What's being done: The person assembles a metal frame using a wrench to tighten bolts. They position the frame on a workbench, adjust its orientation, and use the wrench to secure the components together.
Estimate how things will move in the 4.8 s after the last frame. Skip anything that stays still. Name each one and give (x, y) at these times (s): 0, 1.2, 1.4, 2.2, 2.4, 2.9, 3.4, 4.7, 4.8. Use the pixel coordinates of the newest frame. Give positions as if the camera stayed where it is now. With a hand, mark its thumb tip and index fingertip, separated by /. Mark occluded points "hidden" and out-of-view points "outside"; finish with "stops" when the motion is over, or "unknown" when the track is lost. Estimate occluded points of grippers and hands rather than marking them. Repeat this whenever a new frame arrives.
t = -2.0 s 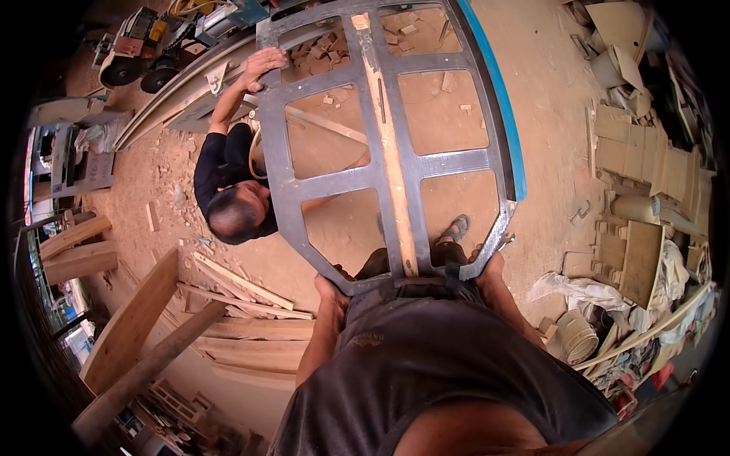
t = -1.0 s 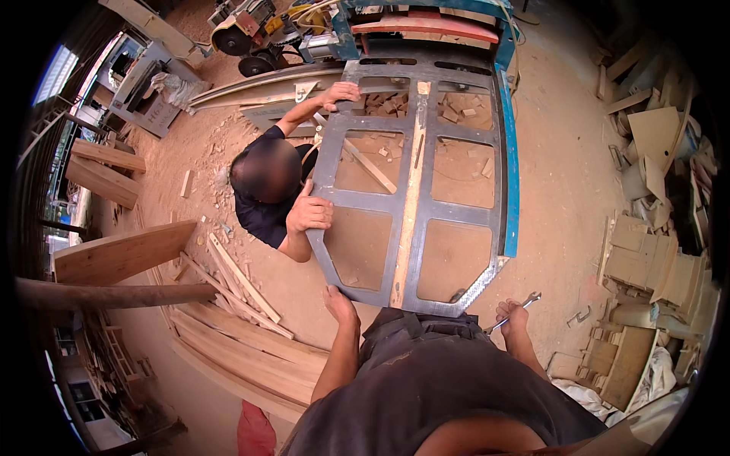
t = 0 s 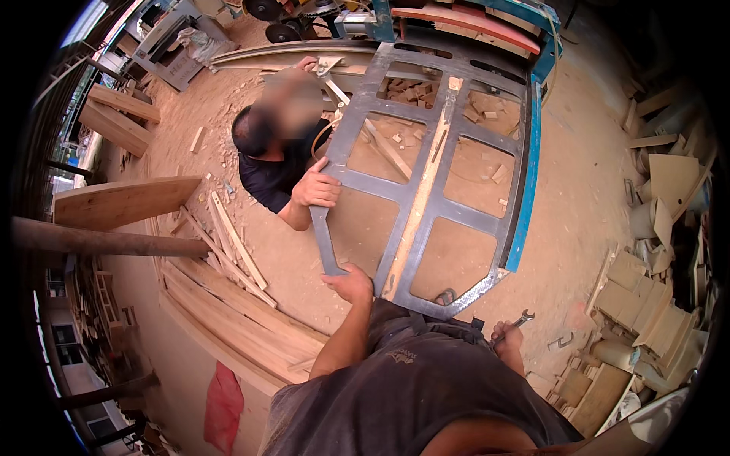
gray metal sliding table frame with blue rail: (431, 169) (433, 166) (422, 160) (413, 157) (410, 158) (383, 149) (368, 143) (315, 131) (314, 129)
silver open-end wrench: (512, 328) (533, 231) (523, 226) (515, 222) (510, 221) (486, 213) (467, 203) (398, 178) (402, 174)
left hand: (346, 267)/(321, 277) (348, 267)/(321, 275) (336, 263)/(310, 271) (329, 258)/(306, 266) (326, 257)/(304, 265) (303, 248)/(283, 256) (289, 241)/(271, 248) (246, 215)/(225, 223) (249, 214)/(227, 220)
right hand: (504, 326)/(506, 324) (523, 240)/(524, 240) (513, 235)/(514, 235) (504, 232)/(505, 229) (500, 231)/(501, 229) (476, 223)/(478, 220) (458, 214)/(460, 209) (398, 188)/(398, 182) (402, 184)/(402, 179)

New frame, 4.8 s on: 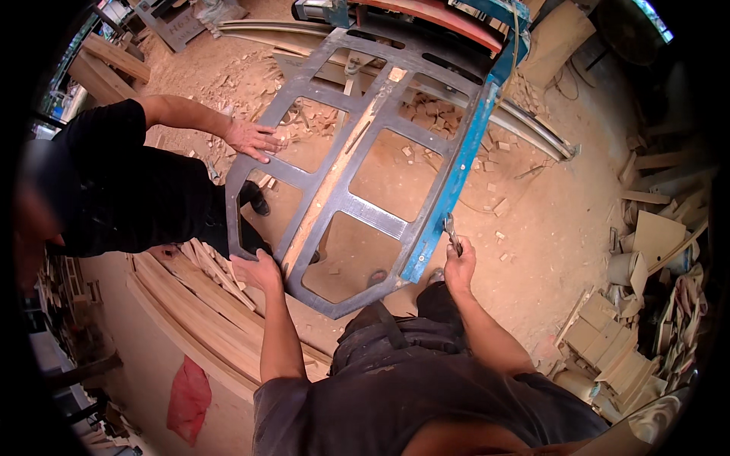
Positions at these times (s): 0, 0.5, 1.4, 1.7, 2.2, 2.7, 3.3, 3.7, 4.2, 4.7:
gray metal sliding table frame with blue rail: (354, 154) (388, 124) (355, 88) (316, 75) (236, 60) (201, 50) (203, 43) (203, 54) (198, 61) (200, 62)
silver open-end wrench: (453, 236) (491, 131) (434, 83) (390, 69) (299, 45) (250, 32) (246, 30) (244, 37) (239, 36) (248, 33)
left hand: (262, 250)/(232, 254) (444, 200)/(425, 189) (420, 168)/(404, 164) (375, 145)/(358, 146) (271, 89)/(261, 106) (209, 73)/(210, 88) (205, 72)/(204, 83) (205, 77)/(205, 90) (203, 79)/(204, 94) (208, 87)/(210, 101)
right hand: (451, 248)/(452, 242) (497, 138)/(495, 130) (436, 83)/(430, 79) (394, 69)/(389, 67) (303, 44)/(302, 43) (249, 34)/(250, 33) (244, 33)/(245, 32) (245, 37)/(246, 36) (241, 36)/(247, 33) (249, 36)/(257, 32)

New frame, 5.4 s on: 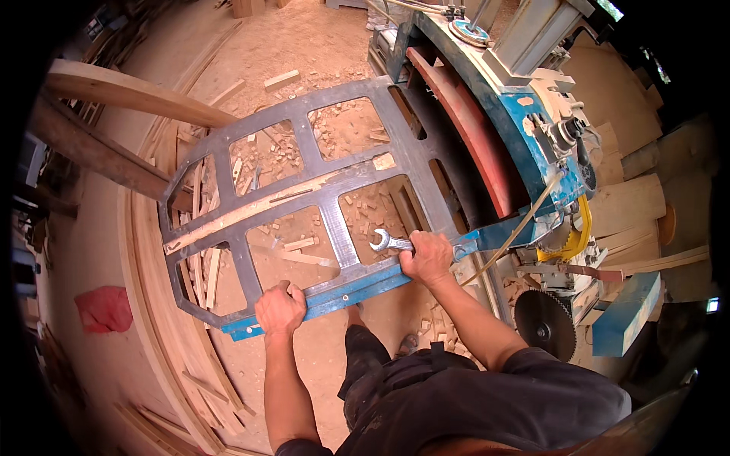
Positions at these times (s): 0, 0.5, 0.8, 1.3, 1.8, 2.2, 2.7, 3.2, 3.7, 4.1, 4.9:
gray metal sliding table frame with blue rail: (319, 188) (322, 164) (305, 119) (302, 114) (288, 124) (282, 134) (292, 157) (359, 251) (408, 389) (442, 454) outside
silver open-end wrench: (406, 244) (404, 209) (378, 153) (370, 138) (363, 140) (359, 143) (374, 164) (427, 268) (469, 393) (486, 440) outside
left hand: (292, 286)/(288, 286) (291, 251)/(285, 250) (271, 192)/(267, 195) (268, 174)/(264, 178) (264, 178)/(260, 185) (263, 185)/(258, 196) (268, 212)/(263, 220) (318, 318)/(306, 320) (378, 437)/(368, 432) outside outside
right hand: (409, 248)/(415, 246) (400, 213)/(407, 209) (375, 157)/(382, 154) (368, 142)/(375, 139) (367, 145)/(372, 141) (363, 148)/(371, 142) (378, 170)/(385, 165) (431, 274)/(436, 270) (472, 397)/(475, 392) (488, 442)/(489, 439) outside

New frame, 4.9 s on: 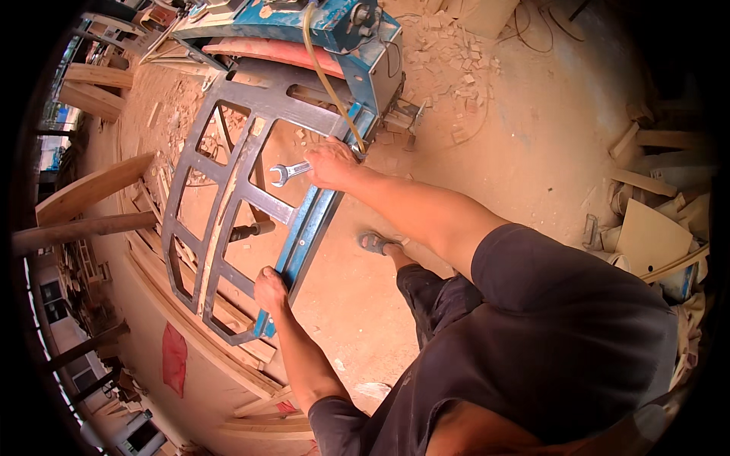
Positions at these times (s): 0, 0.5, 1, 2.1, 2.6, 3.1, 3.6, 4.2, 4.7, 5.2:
gray metal sliding table frame with blue rail: (245, 171) (242, 180) (201, 199) (235, 224) (226, 217) (169, 177) (138, 144) (119, 121) (110, 120) (112, 117)
silver open-end wrench: (308, 166) (309, 170) (263, 155) (323, 186) (308, 182) (224, 139) (173, 116) (142, 99) (131, 96) (132, 95)
left hand: (269, 269)/(272, 274) (264, 264)/(264, 264) (228, 248)/(237, 253) (276, 284)/(281, 288) (263, 275)/(267, 277) (193, 224)/(199, 226) (149, 181)/(155, 187) (124, 148)/(128, 154) (114, 141)/(117, 145) (114, 139)/(117, 143)
right hand: (315, 173)/(316, 166) (311, 169)/(311, 165) (266, 156)/(271, 150) (323, 185)/(329, 185) (303, 176)/(309, 178) (225, 137)/(228, 137) (174, 114)/(177, 114) (143, 97)/(145, 97) (131, 96)/(133, 95) (132, 94)/(133, 94)

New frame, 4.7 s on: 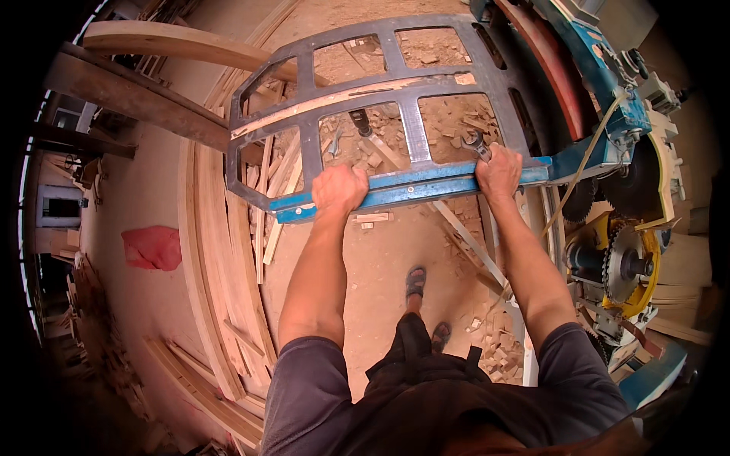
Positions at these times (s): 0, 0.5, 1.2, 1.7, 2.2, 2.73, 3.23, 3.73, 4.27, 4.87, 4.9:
gray metal sliding table frame with blue rail: (390, 93) (400, 94) (392, 89) (377, 109) (391, 173) (440, 325) (454, 435) outside outside outside outside
silver open-end wrench: (482, 150) (483, 147) (476, 134) (473, 144) (496, 218) (502, 359) (492, 445) outside outside stops
left hand: (356, 171)/(350, 173) (359, 162)/(352, 166) (356, 156)/(348, 161) (350, 170)/(346, 181) (367, 248)/(361, 254) (396, 381)/(388, 377) (410, 453)/(402, 449) outside outside stops
right hand: (486, 154)/(489, 157) (486, 148)/(487, 148) (481, 140)/(482, 141) (475, 150)/(478, 153) (497, 226)/(500, 228) (506, 360)/(508, 361) (495, 444)/(496, 446) outside outside stops

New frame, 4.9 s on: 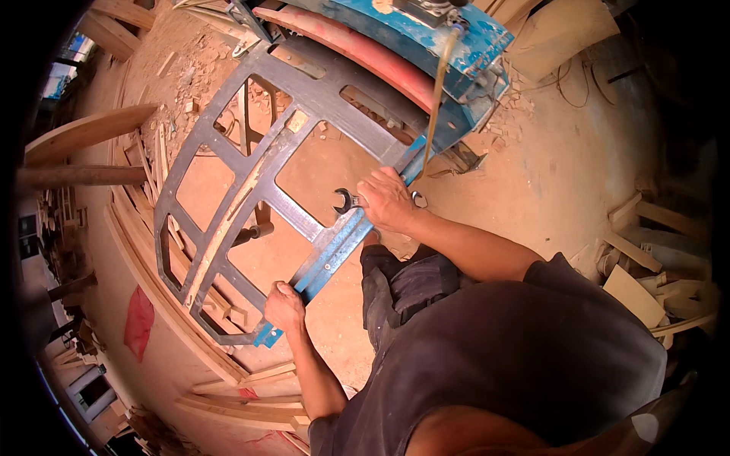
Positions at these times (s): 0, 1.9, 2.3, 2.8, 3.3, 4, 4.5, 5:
gray metal sliding table frame with blue rail: (265, 173) (198, 82) (187, 75) (183, 79) (205, 80) (274, 139) (330, 187) (317, 217)
silver open-end wrench: (365, 201) (406, 62) (290, 67) (321, 153) (511, 207) (571, 260) (539, 247) (541, 236)
yellow air hose: (437, 103) (437, 103) (437, 103) (246, 51) (339, 103) (432, 182) (479, 206) (583, 279)
left hand: (283, 283)/(286, 289) (187, 133)/(186, 145) (178, 118)/(180, 132) (178, 116)/(179, 131) (187, 125)/(182, 136) (285, 208)/(281, 219) (371, 269)/(367, 276) (368, 285)/(364, 287)
right hand: (365, 195)/(369, 197) (407, 59)/(399, 53) (285, 66)/(281, 59) (331, 159)/(319, 161) (510, 213)/(511, 214) (566, 265)/(565, 266) (534, 254)/(534, 255) (534, 248)/(527, 238)

